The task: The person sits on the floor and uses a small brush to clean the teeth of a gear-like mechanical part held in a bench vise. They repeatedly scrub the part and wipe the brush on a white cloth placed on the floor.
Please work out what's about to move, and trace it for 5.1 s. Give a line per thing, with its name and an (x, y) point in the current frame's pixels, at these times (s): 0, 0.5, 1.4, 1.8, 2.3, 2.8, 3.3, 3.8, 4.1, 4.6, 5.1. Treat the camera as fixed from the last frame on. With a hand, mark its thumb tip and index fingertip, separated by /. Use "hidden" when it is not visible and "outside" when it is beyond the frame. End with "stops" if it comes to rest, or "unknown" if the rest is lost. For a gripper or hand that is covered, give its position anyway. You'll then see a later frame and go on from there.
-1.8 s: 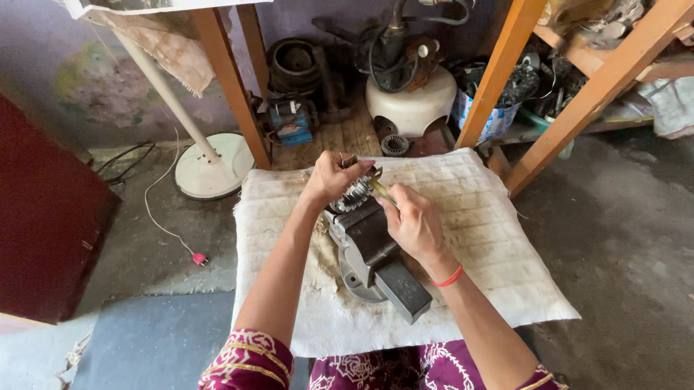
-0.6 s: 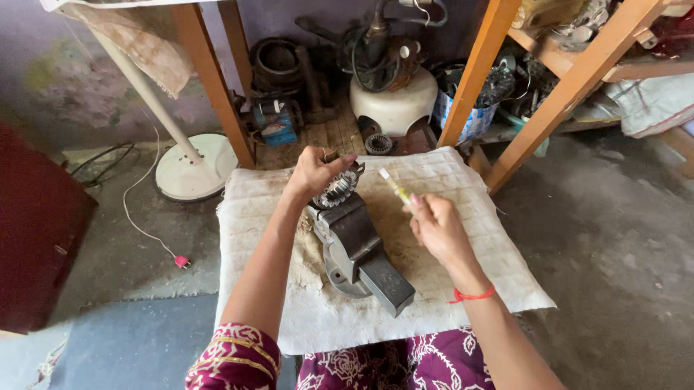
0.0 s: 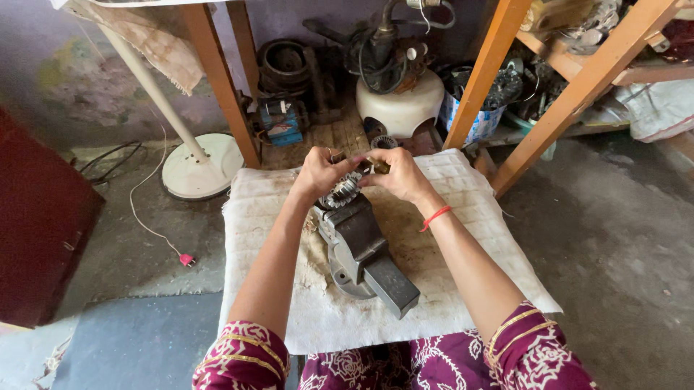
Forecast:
small yellow-handled brush tool: (380, 166) (377, 165) (385, 195) (381, 193) (374, 188) (364, 184) (363, 185) (364, 180) (362, 178) (366, 175) (361, 177)
left hand: (356, 161)/(348, 169) (357, 161)/(350, 169) (360, 154)/(359, 158) (360, 155)/(351, 163) (361, 155)/(345, 169) (361, 155)/(346, 167) (362, 157)/(344, 167) (363, 159)/(339, 174) (361, 160)/(343, 173) (362, 158)/(342, 170) (360, 155)/(346, 166)
right hand: (359, 185)/(357, 160) (358, 180)/(359, 161) (378, 199)/(380, 182) (376, 196)/(379, 189) (369, 193)/(375, 187) (370, 195)/(366, 187) (366, 193)/(368, 183) (366, 189)/(371, 187) (366, 182)/(371, 179) (362, 180)/(372, 176) (360, 185)/(373, 187)

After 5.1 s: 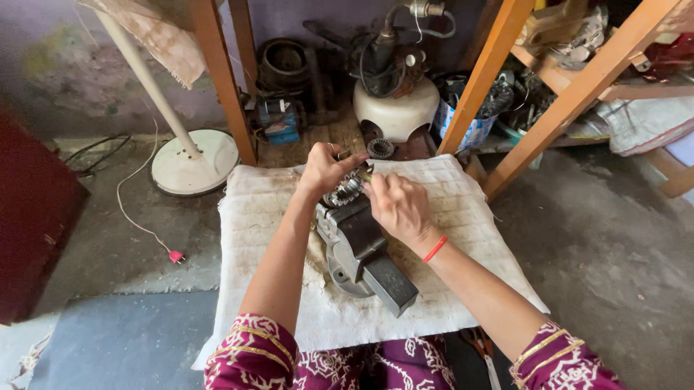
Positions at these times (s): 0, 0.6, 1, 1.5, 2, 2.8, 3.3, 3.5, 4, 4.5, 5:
small yellow-handled brush tool: (367, 177) (374, 185) (363, 176) (370, 182) (368, 180) (373, 181) (369, 181) (371, 179) (369, 178) (366, 178) (399, 203)
right hand: (366, 185)/(378, 187) (364, 183)/(377, 186) (369, 184)/(372, 180) (361, 184)/(374, 182) (371, 190)/(377, 183) (365, 183)/(374, 180) (369, 177)/(369, 188) (365, 182)/(372, 184) (369, 186)/(368, 172) (366, 187)/(372, 181) (394, 205)/(396, 200)

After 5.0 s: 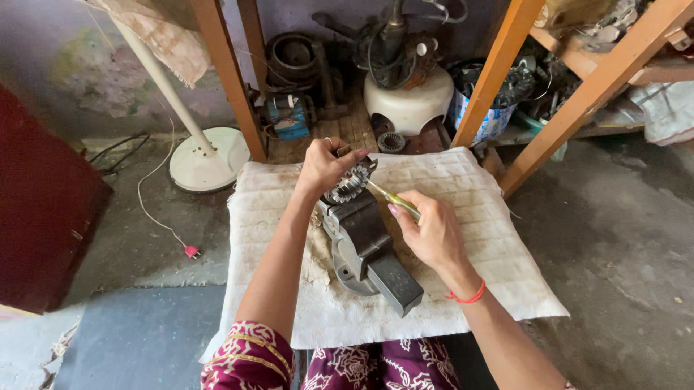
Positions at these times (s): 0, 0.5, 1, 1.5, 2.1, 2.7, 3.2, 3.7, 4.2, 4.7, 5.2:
small yellow-handled brush tool: (399, 202) (385, 193) (379, 192) (368, 186) (369, 186) (369, 185) (367, 180) (371, 175) (368, 174) (371, 186) (367, 182)
left hand: (364, 151)/(350, 157) (365, 153)/(350, 161) (365, 153)/(351, 162) (357, 144)/(334, 168) (357, 153)/(340, 166) (358, 155)/(339, 171) (359, 154)/(344, 171) (357, 154)/(334, 172) (355, 154)/(337, 171) stops
right hand: (393, 203)/(396, 199) (379, 195)/(380, 189) (374, 194)/(377, 191) (368, 198)/(371, 183) (370, 195)/(373, 180) (369, 195)/(372, 182) (365, 184)/(371, 182) (363, 175)/(375, 181) (364, 170)/(367, 192) (368, 199)/(379, 182) (368, 184)/(377, 189)

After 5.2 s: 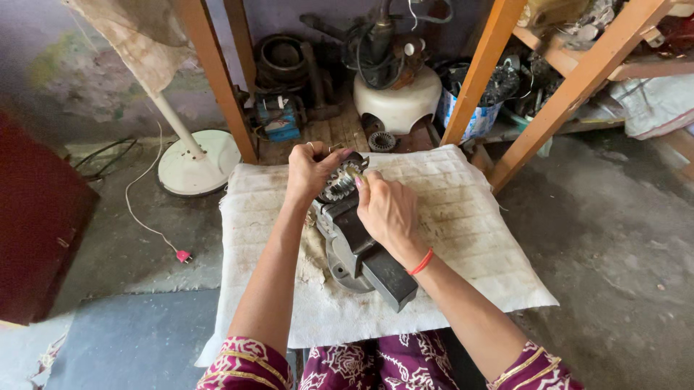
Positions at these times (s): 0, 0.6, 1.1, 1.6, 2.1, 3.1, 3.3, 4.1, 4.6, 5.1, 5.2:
small yellow-handled brush tool: (358, 178) (366, 190) (406, 230) (405, 225) stops
left hand: (346, 150)/(331, 166) (348, 152)/(332, 166) (358, 174)/(340, 153) (352, 172)/(339, 155) (351, 189)/(333, 148) (347, 172)/(333, 163) (348, 171)/(335, 161) (340, 181)/(324, 170) (339, 181)/(323, 164) (342, 176)/(330, 170) (342, 176)/(330, 171)
right hand: (360, 180)/(368, 185) (374, 191)/(369, 214) (409, 233)/(418, 239) (408, 232)/(416, 235) stops

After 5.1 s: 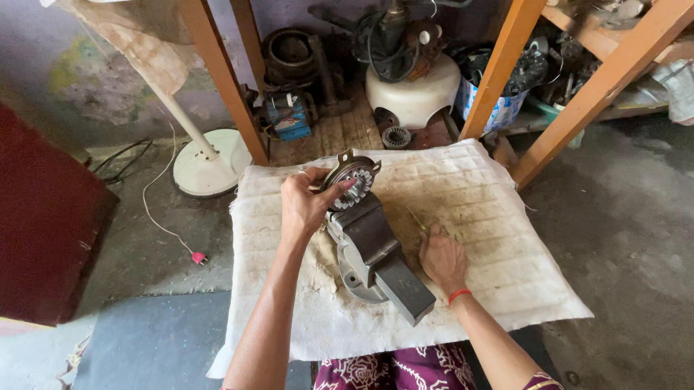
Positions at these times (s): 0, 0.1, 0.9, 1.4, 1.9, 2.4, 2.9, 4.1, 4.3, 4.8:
small yellow-handled brush tool: (421, 226) (421, 226) (421, 226) (434, 218) (376, 213) (363, 200) (360, 199) (363, 193) (353, 190) (351, 189)
left hand: (350, 183)/(337, 175) (350, 183)/(337, 177) (339, 173)/(331, 167) (347, 141)/(349, 128) (371, 151)/(382, 147) (367, 151)/(379, 148) stops
right hand: (422, 234)/(433, 238) (423, 234)/(433, 237) (422, 233)/(432, 238) (436, 227)/(439, 221) (384, 227)/(384, 208) (369, 214)/(370, 196) (370, 211)/(370, 192) (350, 192)/(358, 199) (348, 194)/(355, 201) (353, 204)/(354, 193)

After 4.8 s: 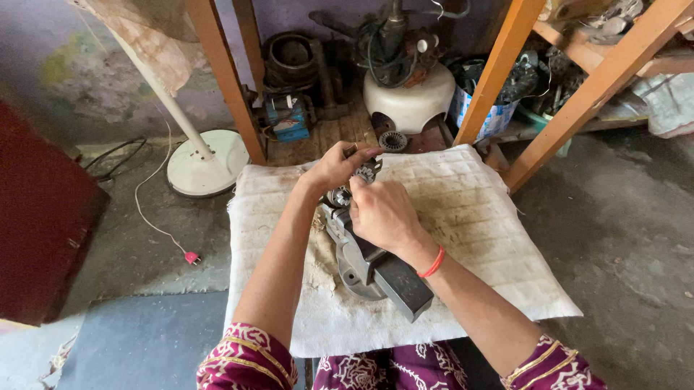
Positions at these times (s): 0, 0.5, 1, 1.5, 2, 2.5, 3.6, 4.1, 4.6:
small yellow-handled brush tool: (355, 186) (353, 187) (361, 198) (378, 219) (367, 207) (371, 205) (354, 199) (352, 196) (350, 194)
right hand: (356, 201)/(358, 191) (357, 201)/(361, 191) (359, 207)/(371, 203) (371, 222)/(378, 220) (361, 210)/(366, 208) (365, 207)/(367, 199) (350, 200)/(356, 200) (348, 200)/(354, 204) (352, 211)/(353, 203)

